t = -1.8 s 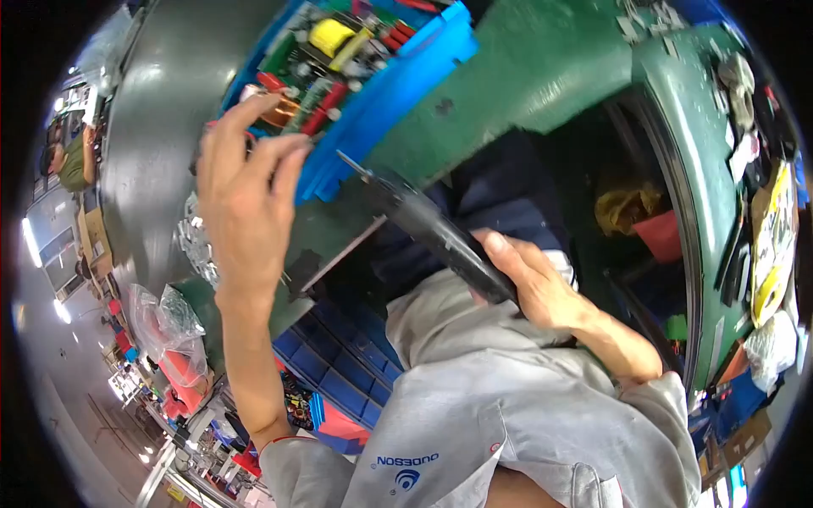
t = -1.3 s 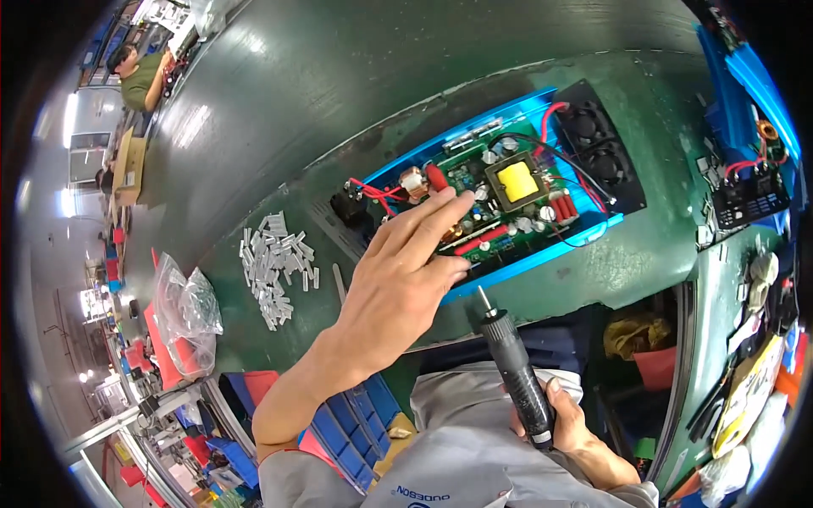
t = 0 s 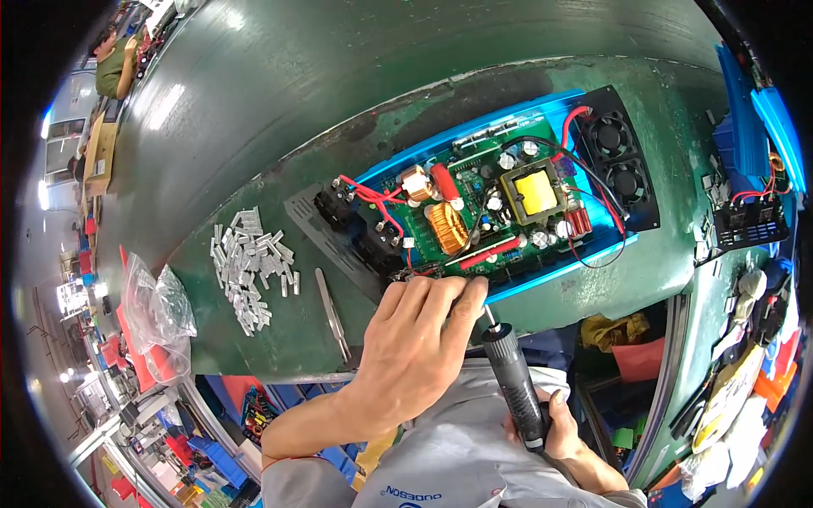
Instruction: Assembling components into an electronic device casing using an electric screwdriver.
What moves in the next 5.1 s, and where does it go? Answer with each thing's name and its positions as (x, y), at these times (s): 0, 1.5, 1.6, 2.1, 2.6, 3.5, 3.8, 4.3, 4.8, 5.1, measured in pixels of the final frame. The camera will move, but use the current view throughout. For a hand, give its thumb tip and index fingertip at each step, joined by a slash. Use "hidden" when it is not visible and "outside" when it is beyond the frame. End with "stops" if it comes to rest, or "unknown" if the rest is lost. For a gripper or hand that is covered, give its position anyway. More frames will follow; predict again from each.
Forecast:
black electric screwdriver: (513, 378) (511, 351) (508, 351) (504, 347) (511, 362) (526, 375) (544, 360) (580, 324) (572, 328) (526, 339)
left hand: (458, 322)/(472, 280) (216, 318)/(212, 308) (215, 313)/(213, 298) (424, 249)/(424, 234) (464, 262)/(469, 250) (477, 299)/(489, 270) (485, 292)/(488, 267) (251, 319)/(243, 314) (255, 292)/(256, 291) (377, 245)/(372, 221)
right hand: (561, 392)/(500, 397) (543, 387)/(529, 359) (552, 386)/(523, 360) (546, 378)/(517, 350) (552, 362)/(486, 380) (557, 373)/(498, 387) (576, 370)/(517, 382) (603, 349)/(564, 330) (595, 355)/(564, 347) (562, 375)/(534, 348)

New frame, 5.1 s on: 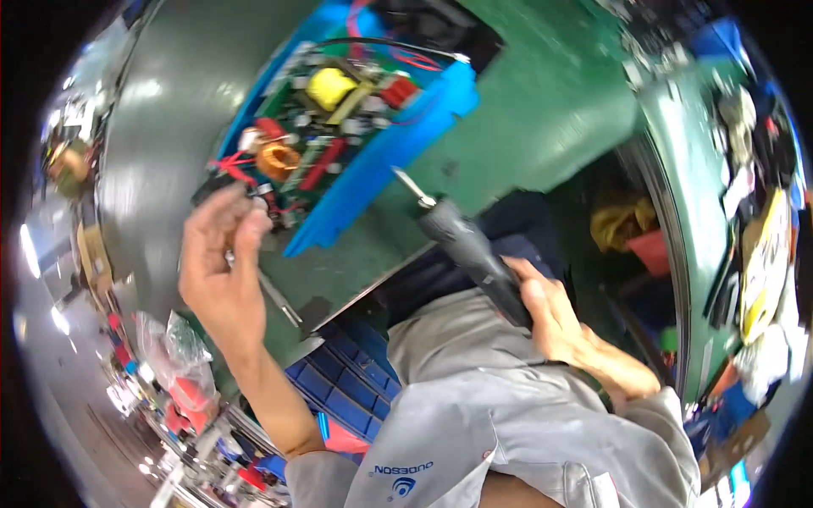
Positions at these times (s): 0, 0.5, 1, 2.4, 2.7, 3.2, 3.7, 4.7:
black electric screwdriver: (473, 254) (454, 258) (481, 269) (489, 266) (484, 259) (493, 263) (536, 158) outside
blue casing with circuit board: (340, 127) (340, 127) (340, 127) (340, 127) (340, 127) (340, 127) (217, 29) (94, 134)
left hand: (246, 216)/(238, 200) (333, 161)/(332, 152) (335, 174)/(341, 159) (340, 204)/(362, 169) (371, 209)/(366, 175) (383, 196)/(380, 165) (256, 52)/(215, 42) (388, 85)/(384, 70)
right hand: (525, 282)/(493, 262) (503, 281)/(478, 268) (532, 262)/(482, 295) (542, 252)/(479, 295) (555, 257)/(491, 296) (539, 261)/(479, 307) (576, 222)/(582, 190) unknown

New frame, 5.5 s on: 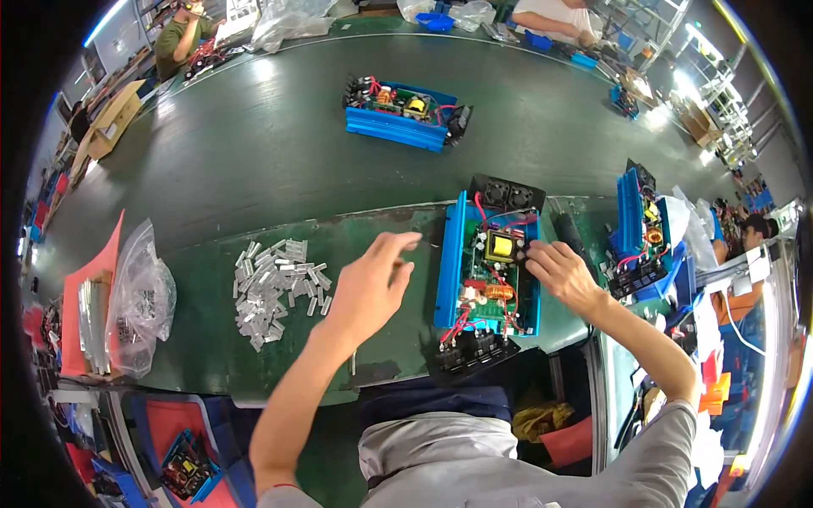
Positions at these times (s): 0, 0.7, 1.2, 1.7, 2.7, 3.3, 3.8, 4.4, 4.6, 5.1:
blue casing with circuit board: (492, 269) (504, 267) (524, 250) (511, 253) (462, 267) (456, 273) (454, 275) (454, 275) (455, 277) (461, 274)
left hand: (406, 268)/(413, 239) (455, 259)/(464, 230) (473, 230)/(482, 213) (463, 260)/(454, 235) (464, 316)/(471, 305) (425, 340)/(429, 319) (428, 346)/(431, 322) (431, 343)/(431, 320) (432, 346)/(434, 325) (330, 322)/(326, 307)
right hand: (539, 279)/(528, 268) (494, 387)/(498, 382) (416, 242)/(424, 220) (407, 294)/(415, 286) (495, 345)/(499, 337) (453, 342)/(478, 344) (453, 346)/(480, 349) (453, 344)/(478, 342) (464, 347)/(480, 346) (525, 398)/(526, 388)

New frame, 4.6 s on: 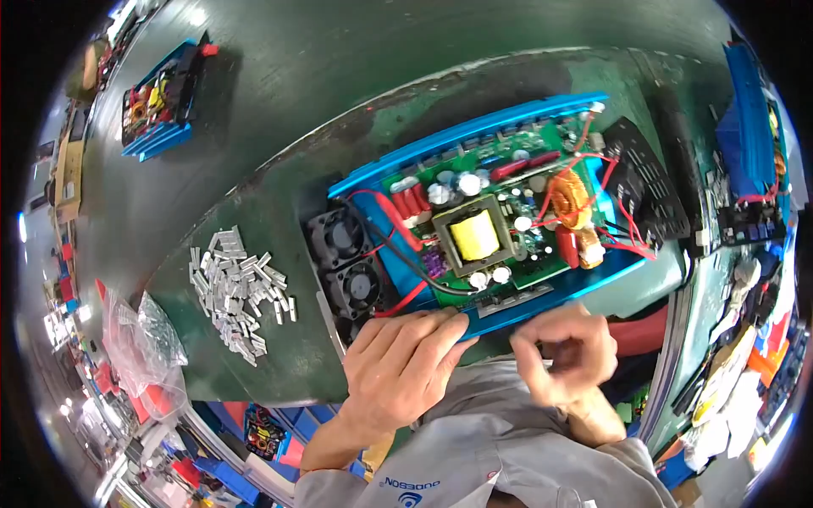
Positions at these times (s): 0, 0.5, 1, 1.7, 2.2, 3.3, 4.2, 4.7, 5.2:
black electric screwdriver: (680, 146) (680, 146) (680, 146) (680, 146) (680, 146) (680, 146) (540, 351) (510, 352) (526, 363)
metal tweezers: (328, 320) (328, 320) (321, 306) (298, 365) (280, 378) (433, 367) (444, 317) (433, 317) (463, 330)
small metal clamp bar: hidden hidden hidden hidden hidden (509, 329) (496, 281) (485, 279) (519, 293)
left hand: (460, 340)/(458, 321) (303, 339)/(287, 326) (324, 314)/(314, 311) (304, 360)/(299, 360) (271, 378)/(281, 356) (472, 350)/(465, 341) (452, 294)/(447, 285) (443, 291)/(435, 281) (474, 310)/(474, 316)
right hand: (508, 349)/(532, 357) outside (490, 458)/(467, 476) (267, 291)/(251, 294) (356, 408)/(346, 401) (668, 279)/(673, 261) (532, 405)/(544, 369) (518, 404)/(530, 359) (566, 367)/(508, 377)

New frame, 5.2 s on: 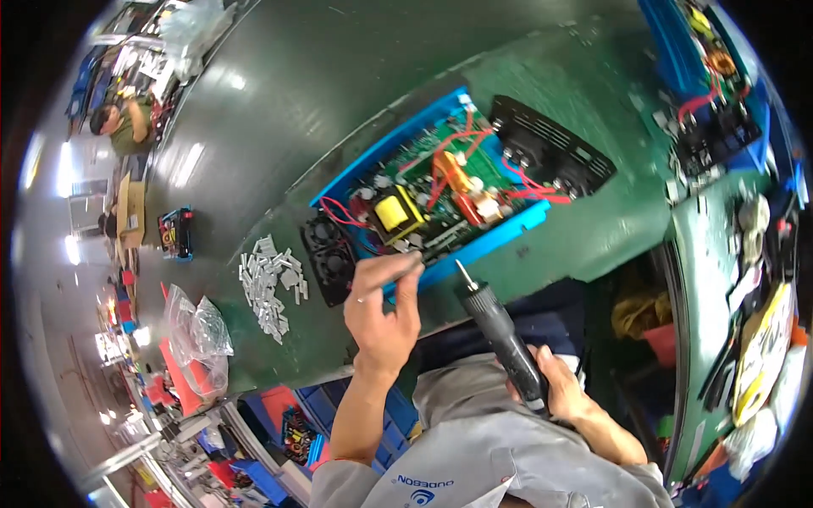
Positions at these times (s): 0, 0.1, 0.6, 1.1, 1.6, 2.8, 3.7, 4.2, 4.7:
metal tweezers: (394, 277) (395, 283) (398, 293) (397, 294) (368, 293) (448, 302) hidden hidden hidden
left hand: (412, 268)/(401, 265) (409, 270)/(401, 266) (417, 271)/(406, 263) (425, 272)/(411, 263) (365, 296)/(364, 291) (429, 293)/(431, 257) (299, 286)/(288, 282) (287, 298)/(280, 299) (275, 312)/(257, 301)
right hand: (544, 344)/(497, 361) (551, 344)/(502, 366) (565, 340)/(505, 376) (560, 365)/(503, 378) (524, 389)/(508, 372) (555, 362)/(508, 377) (665, 244)/(637, 245) (621, 130)/(620, 124) unknown

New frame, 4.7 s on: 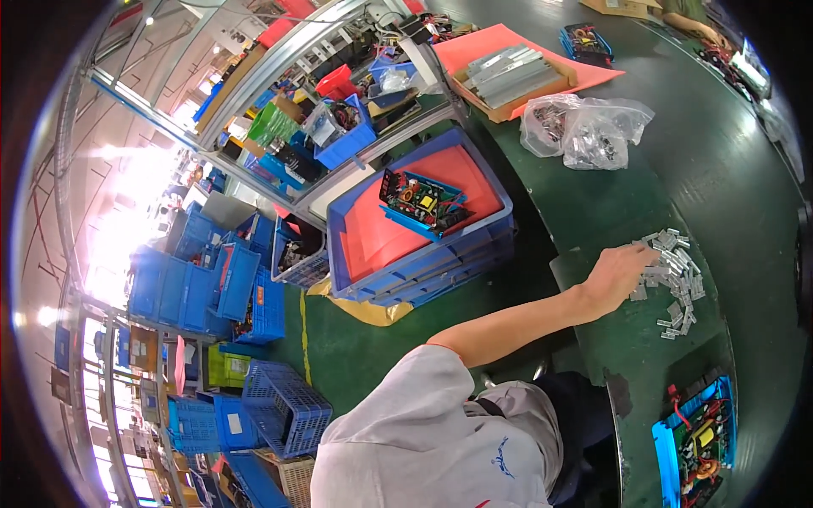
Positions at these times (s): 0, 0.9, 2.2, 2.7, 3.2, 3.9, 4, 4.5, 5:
black electric screwdriver: hidden outside outside outside (591, 476) (592, 484) (590, 488) stops
metal tweezers: hidden (642, 451) (677, 423) (669, 433) (677, 426) (670, 431) (669, 433) (669, 434) (665, 460)
left hand: (631, 273)/(648, 260) (646, 462)/(656, 453) (673, 435)/(677, 428) (666, 437)/(676, 435) (672, 432)/(680, 432) (666, 437)/(676, 437) (664, 438)/(676, 439) (666, 439)/(680, 441) (669, 442)/(677, 448)

